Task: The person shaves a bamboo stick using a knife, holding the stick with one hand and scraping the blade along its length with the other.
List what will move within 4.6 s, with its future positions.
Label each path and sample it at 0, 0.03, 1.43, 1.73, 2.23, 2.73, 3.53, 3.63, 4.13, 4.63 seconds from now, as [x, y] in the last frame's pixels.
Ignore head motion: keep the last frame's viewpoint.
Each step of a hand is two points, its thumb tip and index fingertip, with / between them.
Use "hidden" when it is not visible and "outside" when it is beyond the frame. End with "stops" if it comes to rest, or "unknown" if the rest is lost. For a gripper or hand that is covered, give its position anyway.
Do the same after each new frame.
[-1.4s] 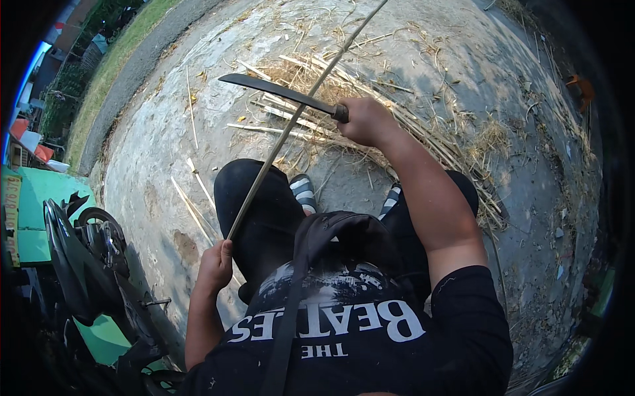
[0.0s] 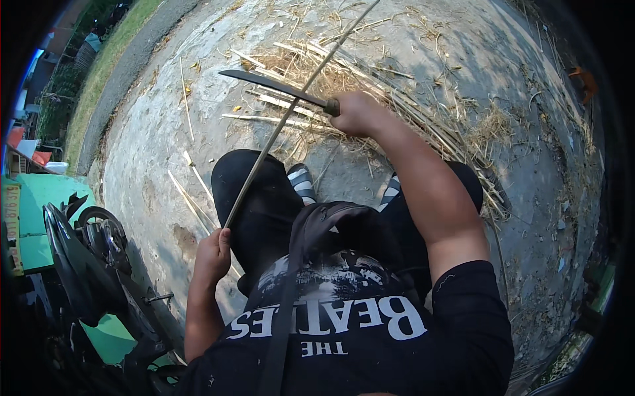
long knife with wooden handle: [284, 88] [271, 103] [269, 113] [289, 119] [282, 104] [261, 166] [252, 154] [251, 153] [266, 117] [273, 113]
long thin bamboo stick: [274, 138] [273, 137] [268, 142] [259, 188] [268, 191] [266, 155] [267, 164] [267, 166] [269, 161] [275, 152]
left hand: [228, 228]/[225, 241] [228, 229]/[225, 242] [231, 231]/[226, 245] [223, 257]/[199, 242] [203, 277]/[193, 270] [242, 240]/[237, 250] [242, 234]/[234, 251] stops
right hand: [336, 121]/[334, 115] [328, 129]/[325, 122] [335, 126]/[331, 119] [350, 128]/[343, 120] [343, 122]/[342, 113] [326, 154]/[321, 148] [321, 151]/[314, 145] [318, 147]/[314, 139] [327, 130]/[322, 121] [333, 127]/[331, 121]

